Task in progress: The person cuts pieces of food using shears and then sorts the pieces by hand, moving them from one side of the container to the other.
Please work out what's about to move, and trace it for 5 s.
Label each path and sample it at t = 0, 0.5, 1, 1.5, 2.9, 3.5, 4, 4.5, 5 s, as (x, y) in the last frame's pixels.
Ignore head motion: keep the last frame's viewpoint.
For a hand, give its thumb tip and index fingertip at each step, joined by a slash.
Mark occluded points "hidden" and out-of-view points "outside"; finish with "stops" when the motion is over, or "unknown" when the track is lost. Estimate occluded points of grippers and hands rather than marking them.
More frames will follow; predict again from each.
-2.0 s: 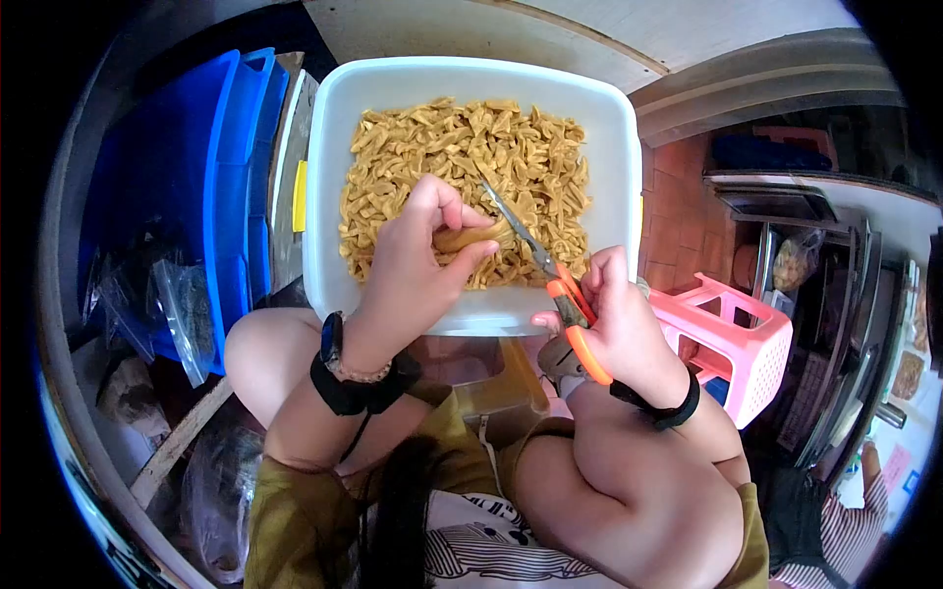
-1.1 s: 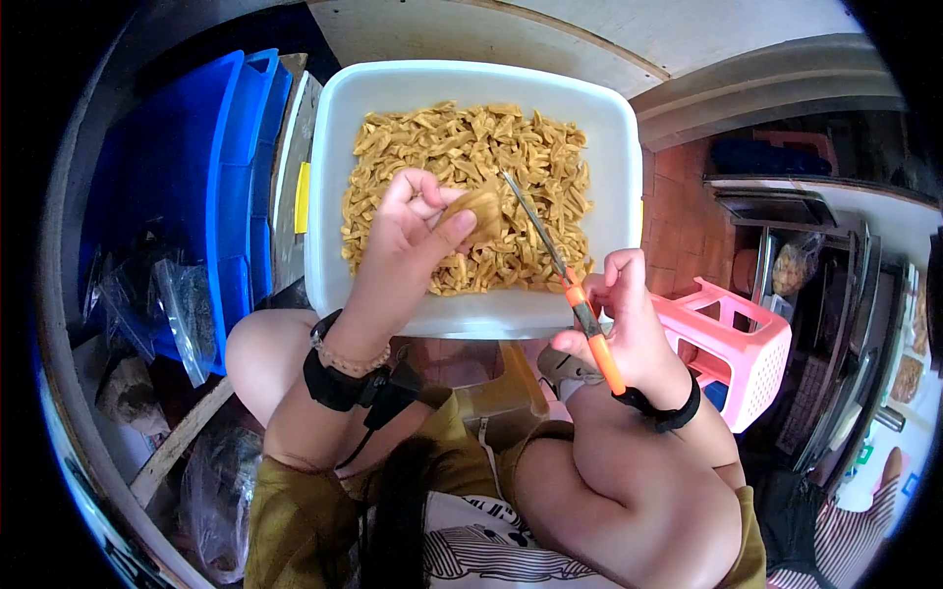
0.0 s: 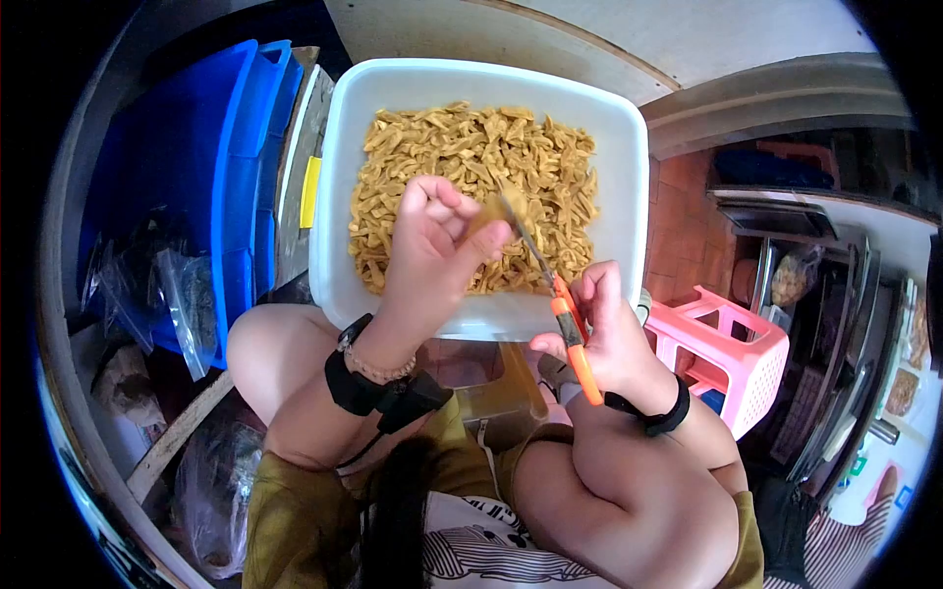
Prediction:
bunch of long yellow-brown food strips: (492, 215) (497, 249) (477, 188) (510, 241) (485, 199) (503, 231) (512, 249) (485, 196) (515, 231)
left hand: (500, 224)/(459, 193) (518, 259)/(483, 217) (461, 192)/(455, 171) (513, 245)/(484, 213) (481, 211)/(450, 183) (506, 237)/(474, 199) (516, 258)/(483, 202) (473, 205)/(434, 168) (507, 239)/(464, 203)
right hand: (529, 341)/(583, 290) (527, 342)/(578, 283) (543, 332)/(597, 278) (533, 340)/(582, 278) (529, 343)/(574, 282) (528, 340)/(578, 274) (529, 341)/(580, 274) (545, 322)/(598, 283) (534, 345)/(586, 284)

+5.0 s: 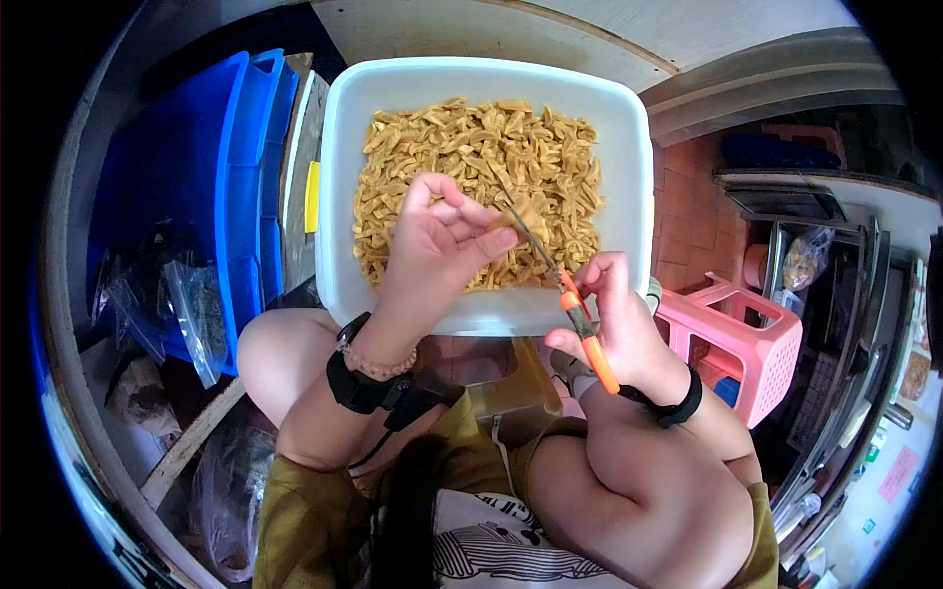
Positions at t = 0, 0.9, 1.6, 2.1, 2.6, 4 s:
bunch of long yellow-brown food strips: (514, 224) (483, 203) (475, 186) (508, 229) (510, 213) (508, 216)
left hand: (506, 232)/(461, 198) (484, 213)/(431, 182) (465, 193)/(419, 174) (487, 218)/(462, 206) (482, 216)/(479, 208) (497, 238)/(489, 212)
right hand: (540, 339)/(591, 275) (533, 328)/(590, 284) (547, 322)/(602, 273) (531, 346)/(578, 269) (537, 325)/(590, 256) (542, 319)/(599, 272)

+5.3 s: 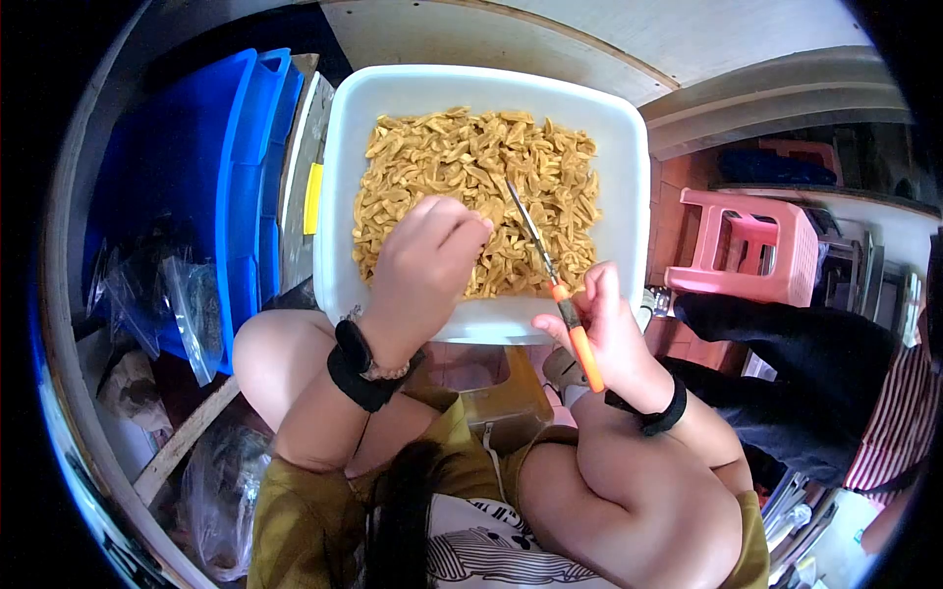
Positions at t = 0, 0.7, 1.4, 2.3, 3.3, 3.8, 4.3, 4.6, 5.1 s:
bunch of long yellow-brown food strips: (489, 218) (509, 213) (508, 221) (520, 254) (497, 213) (497, 213) (518, 244) (510, 238) (518, 244)
left hand: (478, 230)/(481, 225) (484, 229)/(491, 205) (491, 233)/(483, 219) (516, 259)/(508, 247) (487, 219)/(486, 212) (483, 219)/(483, 215) (505, 238)/(501, 232) (498, 241)/(494, 235) (511, 247)/(506, 240)
right hand: (532, 322)/(586, 293) (532, 338)/(592, 282) (525, 333)/(579, 290) (527, 318)/(584, 280) (528, 335)/(580, 282) (525, 324)/(574, 288) (518, 332)/(571, 273) (518, 328)/(570, 279) (523, 328)/(572, 281)

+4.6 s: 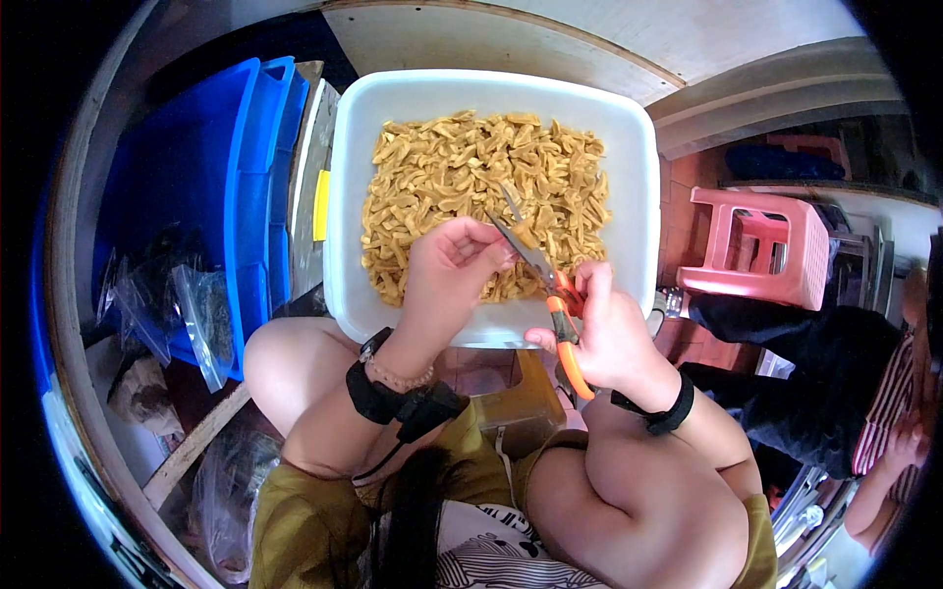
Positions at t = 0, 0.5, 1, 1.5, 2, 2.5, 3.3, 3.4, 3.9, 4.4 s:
orange-handled shears: (556, 287) (561, 292) (564, 281) (586, 270) (614, 238) (543, 286) (619, 222) (619, 244) (693, 289) (672, 255)
left hand: (507, 245)/(502, 239) (519, 250)/(514, 244) (418, 164)/(411, 165) (417, 243)/(414, 208) (478, 305)/(488, 266) (485, 265)/(481, 252) (489, 271)/(491, 235) (488, 271)/(489, 237) (591, 275)/(596, 233) (596, 194)/(601, 161)
right hand: (528, 333)/(580, 282) (533, 332)/(582, 284) (544, 318)/(597, 285) (576, 301)/(625, 278) (614, 276)/(652, 243) (559, 314)/(567, 288) (639, 248)/(631, 224) (622, 263)/(616, 244) (708, 317)/(737, 285) (675, 283)/(698, 259)

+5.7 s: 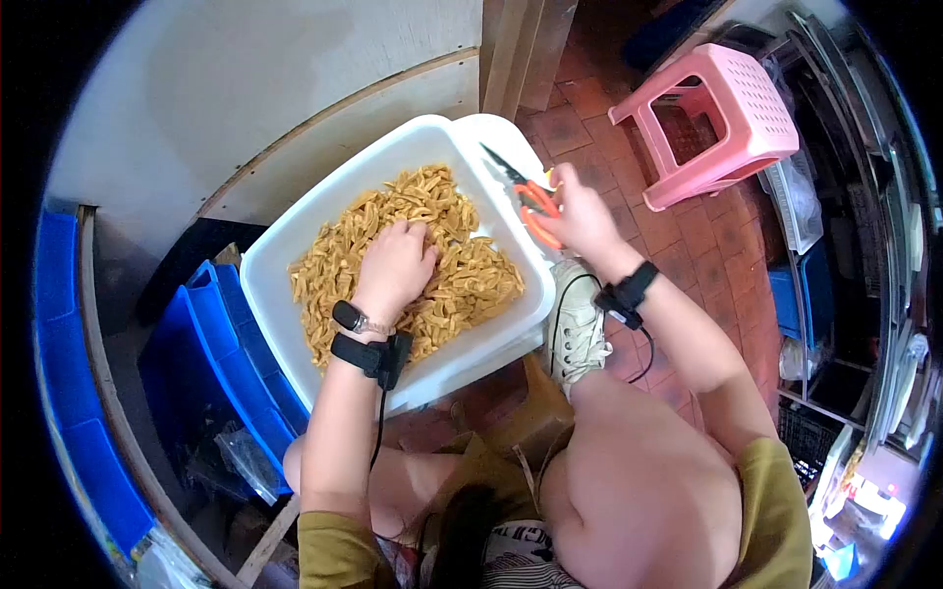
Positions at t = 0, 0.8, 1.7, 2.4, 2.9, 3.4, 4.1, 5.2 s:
orange-handled shears: (525, 188) (535, 224) hidden hidden hidden hidden hidden hidden
pile of cut yellow-brown food pieces: (405, 271) (404, 271) (397, 276) (396, 276) (402, 281) (386, 283) (387, 275) (371, 278)
left hand: (431, 244)/(422, 238) (440, 253)/(429, 241) (426, 209)/(419, 192) (452, 219)/(450, 200) (349, 270)/(341, 247) (404, 253)/(392, 219) (471, 211)/(460, 214) (479, 305)/(468, 296)
right hand: (535, 209)/(557, 182) (528, 191)/(526, 173) (481, 207)/(479, 160) (503, 215)/(483, 159) stops

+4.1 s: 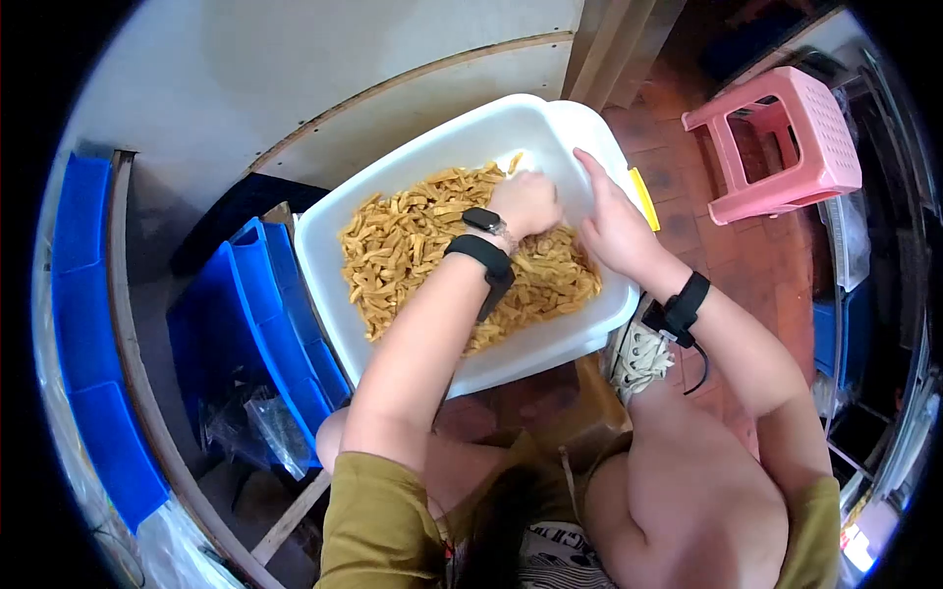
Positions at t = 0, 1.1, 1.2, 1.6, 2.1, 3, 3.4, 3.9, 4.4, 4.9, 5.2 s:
pile of cut yellow-brown food pieces: (457, 255) (440, 256) (439, 256) (436, 255) (437, 276) (449, 280) (448, 278) (448, 276) (441, 282) (431, 271) (429, 267)
left hand: (556, 201)/(542, 202) (553, 299)/(541, 288) (544, 312)/(528, 298) (501, 332)/(492, 311) (395, 342)/(388, 314) (418, 280)/(426, 272) (416, 283)/(439, 261) (451, 287)/(451, 272) (385, 258)/(382, 245) (524, 242)/(524, 199) (522, 273)/(530, 203)

